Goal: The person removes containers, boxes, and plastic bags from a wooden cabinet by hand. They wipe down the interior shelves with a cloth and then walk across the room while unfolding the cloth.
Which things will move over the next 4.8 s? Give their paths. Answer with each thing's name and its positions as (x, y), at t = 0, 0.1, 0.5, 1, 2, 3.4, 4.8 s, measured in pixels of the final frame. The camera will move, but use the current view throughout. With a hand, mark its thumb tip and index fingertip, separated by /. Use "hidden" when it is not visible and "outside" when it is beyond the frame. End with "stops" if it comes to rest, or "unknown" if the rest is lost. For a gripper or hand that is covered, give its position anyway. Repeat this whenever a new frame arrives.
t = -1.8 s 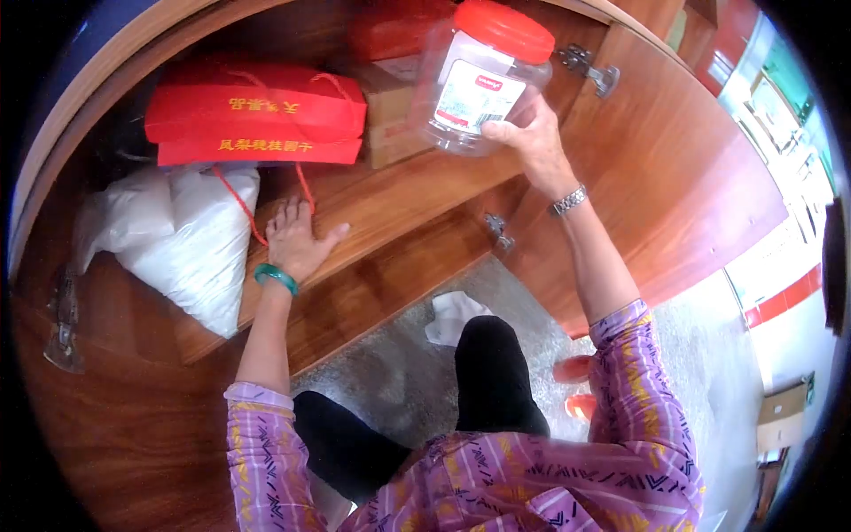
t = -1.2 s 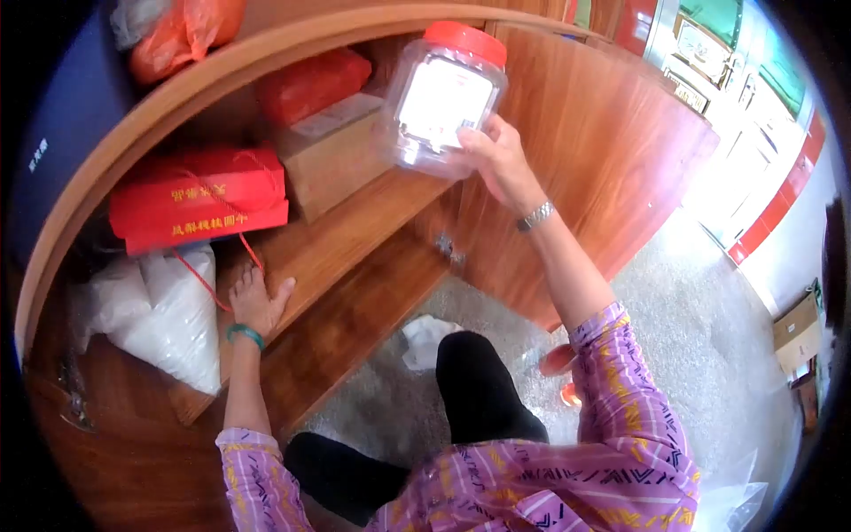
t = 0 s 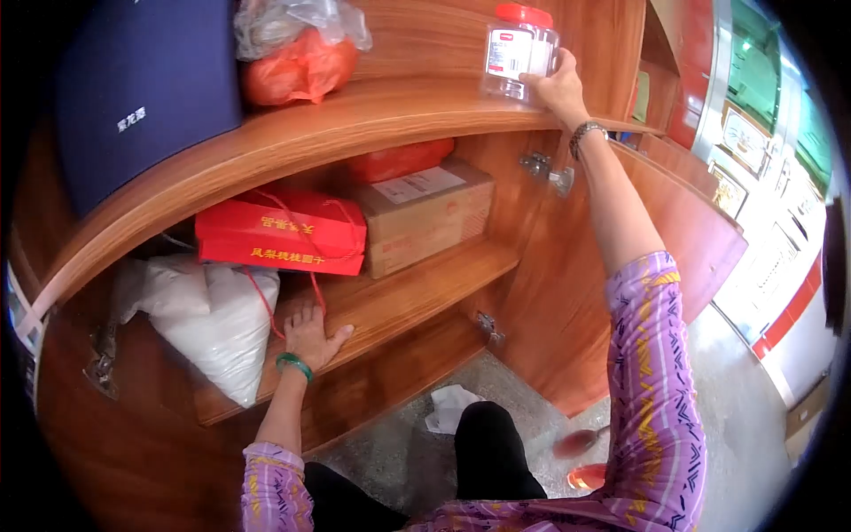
clear plastic jar with red lid: (519, 55) (491, 49) (374, 70) hidden hidden hidden hidden
left hand: (347, 330)/(314, 305) (348, 329)/(315, 305) (346, 329)/(316, 306) (347, 327)/(315, 308) (347, 327)/(315, 305) (347, 327)/(316, 304) (288, 255)/(293, 248)
right hand: (520, 73)/(560, 55) (495, 68)/(531, 43) (478, 32)/(478, 32) (411, 169)/(414, 156) (360, 199)/(372, 191) (354, 237)/(366, 205) (324, 234)/(313, 204)

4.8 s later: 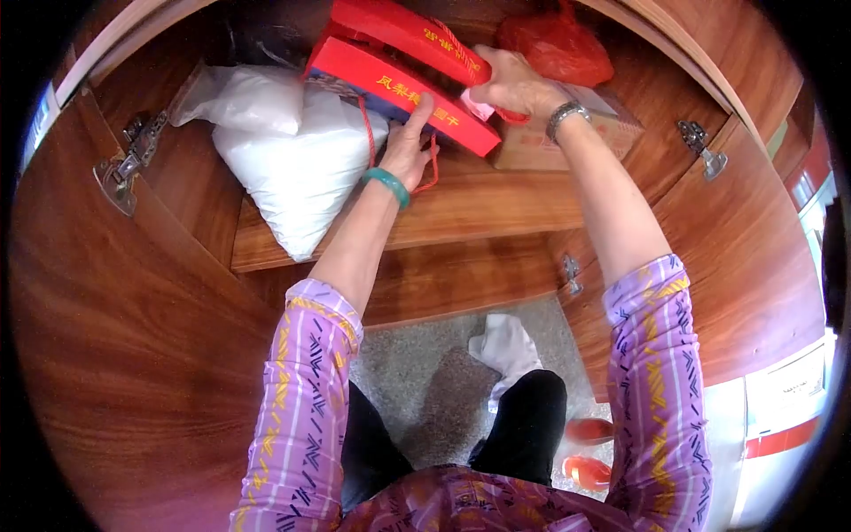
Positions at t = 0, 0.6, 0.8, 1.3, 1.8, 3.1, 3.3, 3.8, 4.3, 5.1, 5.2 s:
left hand: (423, 96)/(421, 99) (402, 89)/(410, 102) (403, 91)/(410, 100) (450, 84)/(424, 90) (428, 117)/(428, 130) (405, 139)/(414, 130) (409, 143)/(413, 132) (413, 140)/(417, 131) (412, 136)/(419, 131) (453, 96)/(429, 113) (459, 96)/(421, 101)
right hand: (474, 90)/(468, 57) (495, 83)/(492, 68) (481, 101)/(484, 75) (483, 85)/(495, 91) (446, 115)/(491, 68) (475, 66)/(472, 33) (492, 67)/(481, 51) (479, 65)/(464, 24) (463, 104)/(440, 70) (478, 113)/(475, 68) (475, 113)/(475, 70)

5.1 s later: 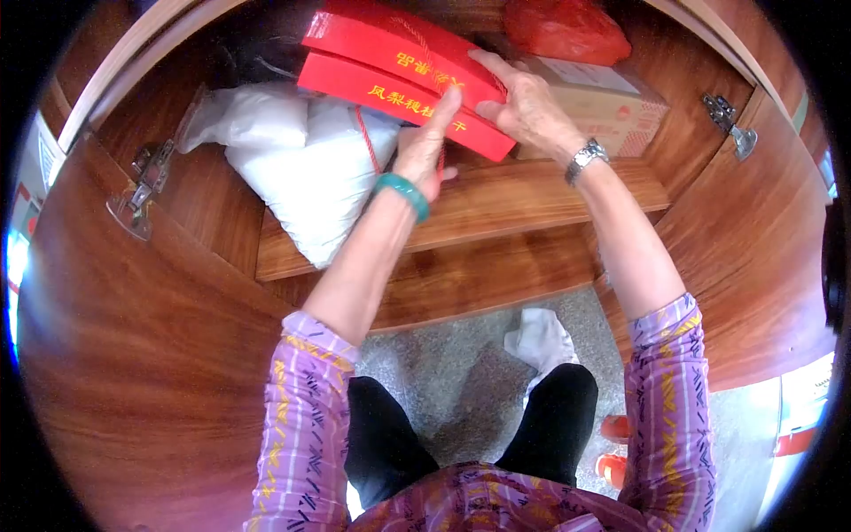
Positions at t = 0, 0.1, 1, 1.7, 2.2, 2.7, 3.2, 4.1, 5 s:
red gift box with rope handles: (410, 80) (410, 80) (407, 79) (410, 86) (410, 87) (414, 107) (436, 126) (602, 193) (644, 321)
left hand: (453, 90)/(439, 108) (463, 88)/(430, 97) (457, 123)/(427, 107) (456, 172)/(408, 144) (433, 124)/(402, 109) (460, 160)/(417, 121) (428, 234)/(428, 206) (570, 381)/(491, 241) (597, 444)/(578, 349)
right hand: (487, 104)/(478, 57) (485, 104)/(478, 59) (475, 56)/(494, 45) (525, 107)/(524, 83) (495, 74)/(498, 57) (515, 99)/(509, 80) (595, 170)/(568, 142) (631, 255)/(619, 235) (651, 344)/(643, 331)

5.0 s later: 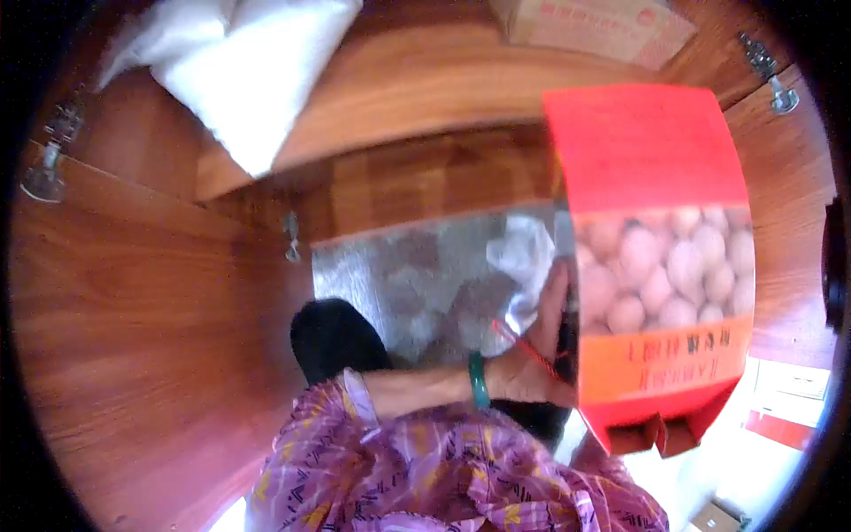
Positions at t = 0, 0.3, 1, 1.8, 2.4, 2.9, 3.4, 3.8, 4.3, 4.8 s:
red gift box with rope handles: (652, 259) (553, 266) (463, 270) (433, 183) (435, 173) (504, 129) (497, 123) (502, 106) (500, 107) (496, 96)
left hand: (583, 402)/(571, 280) (526, 406)/(528, 343) (454, 331)/(468, 304) (451, 248)/(412, 208) (410, 189)/(449, 188) (497, 139)/(500, 151) (467, 126)/(446, 76) (464, 96)/(454, 67) (517, 130)/(513, 132) (526, 140)/(521, 134)
right hand: (654, 286)/(645, 268) (629, 270)/(618, 255) (545, 238)/(543, 243) (492, 182)/(491, 177) (514, 154)/(496, 157) (575, 127)/(564, 121) (504, 189)/(537, 178) (544, 153)/(559, 159) (524, 190)/(544, 174) (521, 187)/(540, 174)

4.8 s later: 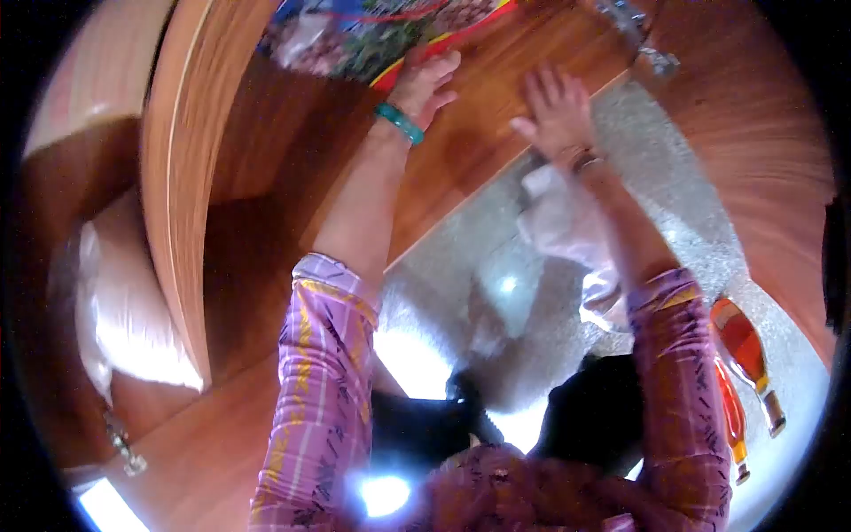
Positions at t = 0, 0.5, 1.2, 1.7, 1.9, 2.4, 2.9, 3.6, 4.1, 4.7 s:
red gift box with rope handles: (372, 29) (410, 65) stops
small zip bag of white powder: (90, 313) (90, 313) (90, 313) (90, 313) (103, 318) (63, 285) (43, 238) (100, 199) (92, 214) (91, 206)
large plastic bag of white powder: (140, 306) (140, 306) (140, 306) (145, 325) (144, 322) (129, 318) (126, 318) (126, 324) (125, 326) (124, 333)
left hand: (453, 57)/(448, 48) (329, 301)/(333, 291) (161, 362)/(140, 373) (152, 377)/(143, 371) stops
right hand: (514, 118)/(532, 77) (523, 118)/(532, 75) (107, 377)/(108, 338) (113, 398)/(74, 351) (115, 369)/(78, 362) (68, 366)/(57, 341) (44, 355)/(30, 319) (80, 314)/(63, 270) (32, 305)/(35, 291) (29, 300)/(30, 285)

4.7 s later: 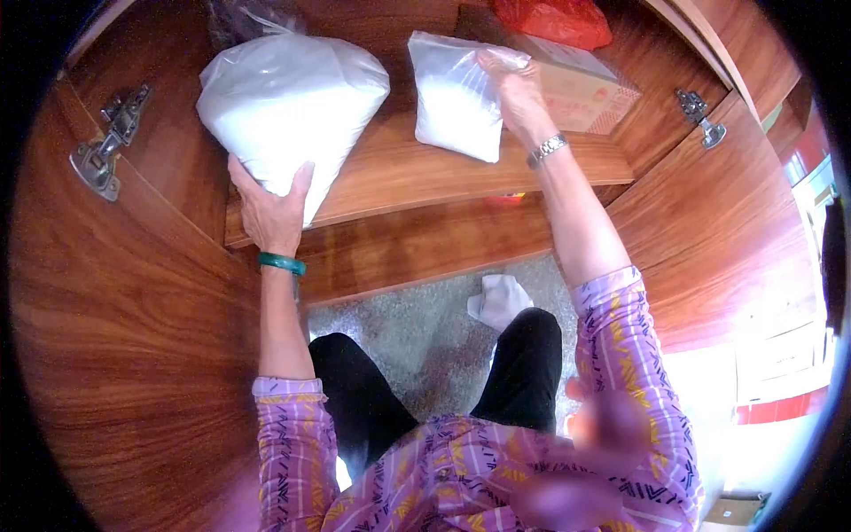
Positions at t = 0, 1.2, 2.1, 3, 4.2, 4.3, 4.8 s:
small zip bag of white powder: (460, 100) (463, 105) (466, 93) (466, 114) (327, 261) stops
left hand: (311, 164)/(234, 151) (311, 163)/(233, 155) (309, 165)/(231, 151) (369, 159)/(299, 114) (269, 254)/(275, 229) (273, 253)/(276, 228) (270, 250)/(283, 234)
right hand: (474, 57)/(473, 58) (470, 62)/(484, 59) (485, 60)/(491, 63) (487, 69)/(496, 77) (270, 37)/(300, 17) (272, 35)/(294, 24) (301, 21)/(296, 21)

